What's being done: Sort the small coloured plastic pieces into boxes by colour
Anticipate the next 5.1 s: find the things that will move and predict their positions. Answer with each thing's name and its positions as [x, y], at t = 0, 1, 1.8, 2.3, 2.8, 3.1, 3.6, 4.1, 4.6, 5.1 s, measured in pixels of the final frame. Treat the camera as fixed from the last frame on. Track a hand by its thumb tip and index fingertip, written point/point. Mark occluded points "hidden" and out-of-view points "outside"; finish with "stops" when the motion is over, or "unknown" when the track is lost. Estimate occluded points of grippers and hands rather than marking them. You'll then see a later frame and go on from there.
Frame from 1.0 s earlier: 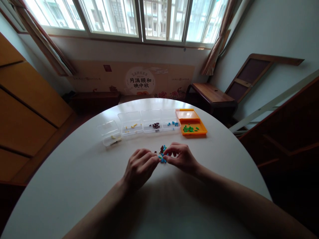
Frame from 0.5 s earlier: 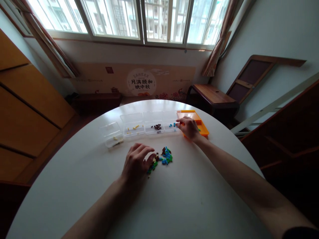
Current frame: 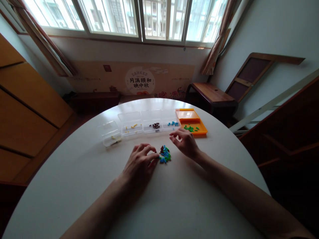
small blue plastic piece: hidden [158, 153] [173, 119] hidden hidden hidden hidden hidden hidden hidden
small blue plastic piece: hidden hidden hidden hidden [159, 156] [159, 155] [164, 143] [171, 122] hidden hidden
left hand: [157, 158]/[161, 158] [156, 152]/[157, 154] [154, 153]/[155, 154] [159, 162]/[163, 162] [158, 156]/[158, 157] [158, 155]/[157, 157] [154, 152]/[154, 151] [149, 151]/[148, 152] [155, 157]/[161, 152] [159, 163]/[164, 164]
right hand: [171, 137]/[170, 137] [158, 152]/[160, 153] [174, 121]/[172, 119] [174, 136]/[171, 137] [162, 156]/[159, 157] [160, 157]/[160, 156] [165, 145]/[165, 145] [173, 123]/[171, 122] [172, 135]/[171, 134] [171, 141]/[169, 141]

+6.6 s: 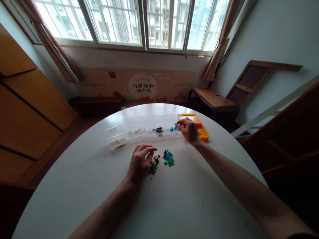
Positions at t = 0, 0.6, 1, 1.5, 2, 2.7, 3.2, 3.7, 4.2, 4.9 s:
small blue plastic piece: hidden hidden hidden hidden hidden [163, 159] [162, 158] [173, 138] hidden hidden
left hand: [153, 151]/[157, 151] [163, 163]/[169, 162] [163, 165]/[168, 165] [162, 165]/[167, 163] [163, 163]/[165, 165] [163, 159]/[162, 161] [162, 159]/[162, 160] [159, 156]/[160, 156] [154, 153]/[157, 153] [144, 158]/[150, 160]
right hand: [177, 125]/[177, 124] [176, 140]/[175, 138] [174, 143]/[173, 143] [173, 145]/[172, 145] [171, 148]/[170, 148] [163, 161]/[164, 162] [164, 159]/[165, 162] [174, 138]/[173, 140] [180, 125]/[178, 125] [172, 149]/[171, 151]

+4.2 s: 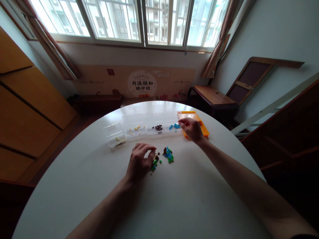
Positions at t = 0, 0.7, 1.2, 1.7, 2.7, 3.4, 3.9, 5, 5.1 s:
small blue plastic piece: hidden [150, 167] [150, 167] [153, 163] [159, 157] [176, 124] hidden hidden hidden
left hand: [154, 150]/[156, 151] [144, 156]/[150, 157] [149, 168]/[148, 167] [153, 164]/[151, 165] [157, 159]/[156, 161] [143, 152]/[148, 151] [160, 165]/[168, 155] [162, 160]/[163, 161] [161, 158]/[162, 159]
right hand: [180, 123]/[178, 123] [172, 147]/[171, 148] [172, 147]/[171, 148] [172, 147]/[170, 148] [161, 159]/[159, 159] [178, 123]/[176, 123] [175, 138]/[174, 137] [169, 151]/[168, 152] [167, 155]/[166, 155]

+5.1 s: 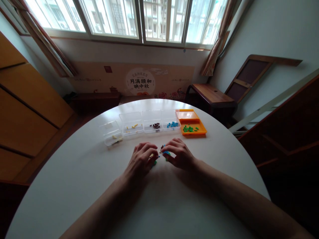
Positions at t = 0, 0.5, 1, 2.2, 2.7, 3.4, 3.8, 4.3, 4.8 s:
small blue plastic piece: [159, 157] [159, 155] [168, 136] hidden hidden hidden hidden hidden hidden
small blue plastic piece: hidden hidden hidden hidden [160, 157] [161, 154] [170, 146] [172, 126] hidden
left hand: [157, 156]/[158, 157] [158, 155]/[158, 157] [156, 155]/[156, 157] [158, 159]/[162, 159] [158, 159]/[159, 161] [160, 162]/[155, 164] [160, 161]/[153, 161] [158, 158]/[155, 160] [158, 159]/[160, 155]
right hand: [163, 153]/[162, 153] [161, 156]/[162, 158] [169, 137]/[169, 139] [171, 141]/[169, 141] [162, 157]/[159, 159] [164, 155]/[163, 158] [171, 146]/[171, 147] [173, 127]/[172, 128] [176, 131]/[175, 133]

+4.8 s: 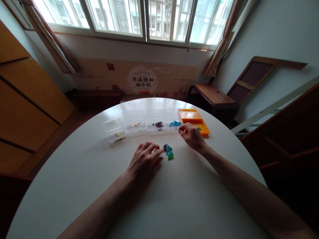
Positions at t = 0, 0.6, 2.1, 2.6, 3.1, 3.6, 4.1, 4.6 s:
small blue plastic piece: hidden [163, 158] hidden [165, 153] [175, 121] hidden hidden hidden
left hand: [162, 157]/[164, 153] [162, 159]/[166, 157] [173, 173]/[173, 174] [164, 155]/[165, 155] [157, 150]/[158, 151] [161, 154]/[166, 148] [165, 157]/[170, 153] [163, 156]/[166, 156]
right hand: [180, 130]/[179, 132] [171, 149]/[170, 150] [172, 150]/[172, 152] [168, 155]/[166, 157] [177, 122]/[175, 123] [178, 137]/[175, 136] [176, 143]/[174, 143] [176, 144]/[174, 144]

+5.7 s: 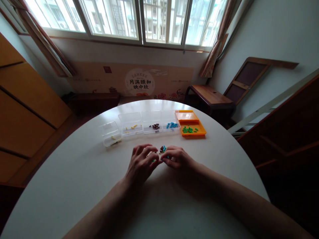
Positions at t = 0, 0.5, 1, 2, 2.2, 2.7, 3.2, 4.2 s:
small blue plastic piece: [160, 159] [167, 139] [173, 123] hidden hidden hidden hidden hidden
left hand: [161, 158]/[158, 160] [161, 160]/[158, 159] [159, 159]/[159, 158] [159, 159]/[165, 156] [159, 158]/[161, 159] [161, 158]/[163, 158] [161, 159]/[158, 159] [160, 161]/[167, 155]
right hand: [163, 160]/[161, 162] [169, 140]/[167, 142] [175, 124]/[172, 123] [172, 149]/[169, 150] [170, 151]/[168, 151] [164, 160]/[161, 161] [166, 154]/[164, 155] [176, 142]/[174, 141]

